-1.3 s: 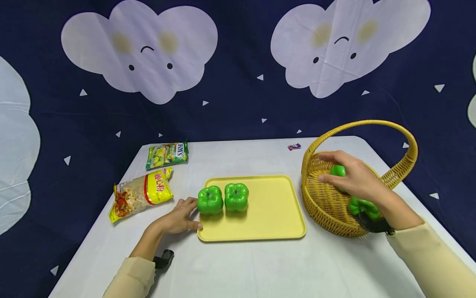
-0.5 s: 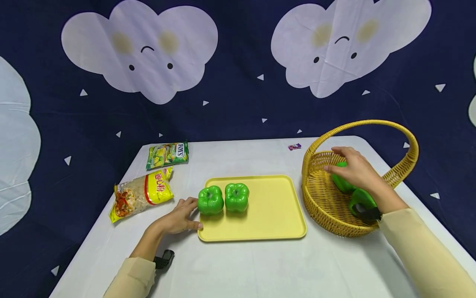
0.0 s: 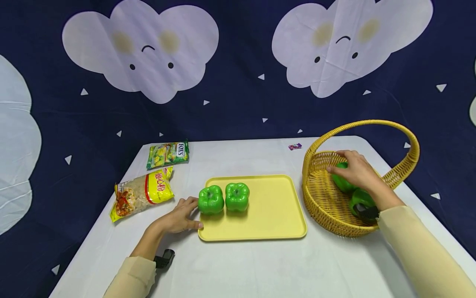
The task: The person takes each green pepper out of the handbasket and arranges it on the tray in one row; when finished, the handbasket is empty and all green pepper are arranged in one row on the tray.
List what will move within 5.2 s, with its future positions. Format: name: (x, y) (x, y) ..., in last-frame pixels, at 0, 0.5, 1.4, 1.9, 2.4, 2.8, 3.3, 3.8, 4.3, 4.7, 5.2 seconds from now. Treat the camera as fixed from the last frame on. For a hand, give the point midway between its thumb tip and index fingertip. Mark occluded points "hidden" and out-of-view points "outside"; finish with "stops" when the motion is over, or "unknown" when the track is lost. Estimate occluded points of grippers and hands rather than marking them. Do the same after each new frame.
green bell pepper: (344, 177) (343, 177) (342, 176) (334, 181) (330, 181) (330, 180) (328, 182) (328, 183) (328, 179) (330, 174) (332, 173)
right hand: (333, 159) (337, 162) (338, 167) (328, 174) (326, 172) (325, 172) (321, 175) (321, 178) (323, 173) (327, 167) (330, 167)

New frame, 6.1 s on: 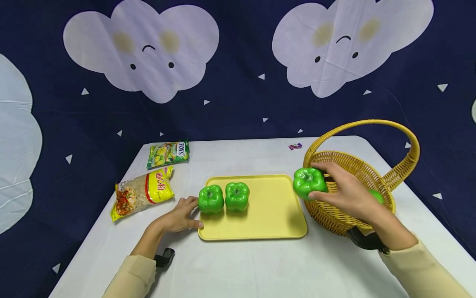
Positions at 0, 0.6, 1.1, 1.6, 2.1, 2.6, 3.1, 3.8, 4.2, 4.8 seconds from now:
green bell pepper: (309, 184) (286, 189) (272, 193) (265, 193) (263, 195) stops
right hand: (312, 181) (288, 187) (274, 189) (267, 190) (266, 192) (264, 192) (263, 192) (273, 187) (285, 182) (310, 178)

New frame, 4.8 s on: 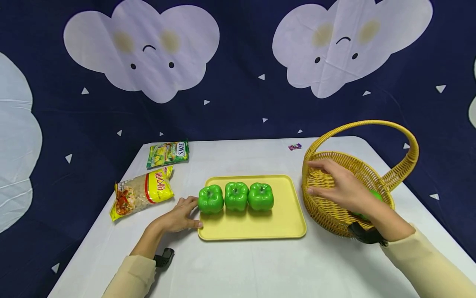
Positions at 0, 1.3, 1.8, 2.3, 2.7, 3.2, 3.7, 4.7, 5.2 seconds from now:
green bell pepper: (368, 204) (368, 204) (368, 204) (368, 204) (368, 204) (366, 205) (352, 200) (331, 185) (328, 185)
right hand: (310, 178) (343, 177) (346, 182) (347, 188) (348, 191) (347, 194) (339, 188) (326, 173) (326, 174)

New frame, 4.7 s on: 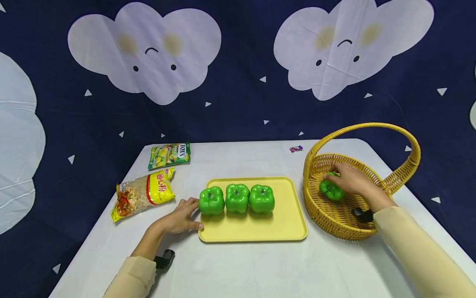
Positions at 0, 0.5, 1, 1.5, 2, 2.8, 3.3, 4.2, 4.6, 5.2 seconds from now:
green bell pepper: (332, 187) (329, 187) (329, 188) (329, 188) (327, 187) (328, 186) (332, 180) (334, 179) (321, 183) (301, 189)
right hand: (327, 175) (327, 176) (322, 184) (326, 185) (322, 184) (323, 183) (329, 176) (334, 177) (322, 181) (301, 185)

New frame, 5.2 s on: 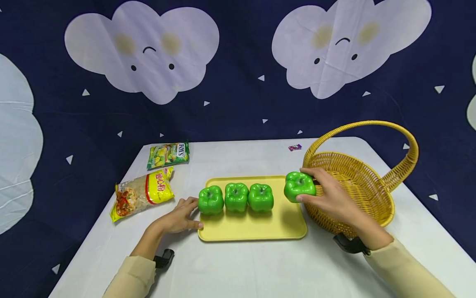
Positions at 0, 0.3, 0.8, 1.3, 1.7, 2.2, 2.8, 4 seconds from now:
green bell pepper: (300, 187) (293, 189) (289, 192) (287, 194) stops
right hand: (300, 184) (295, 186) (288, 189) (286, 191) stops

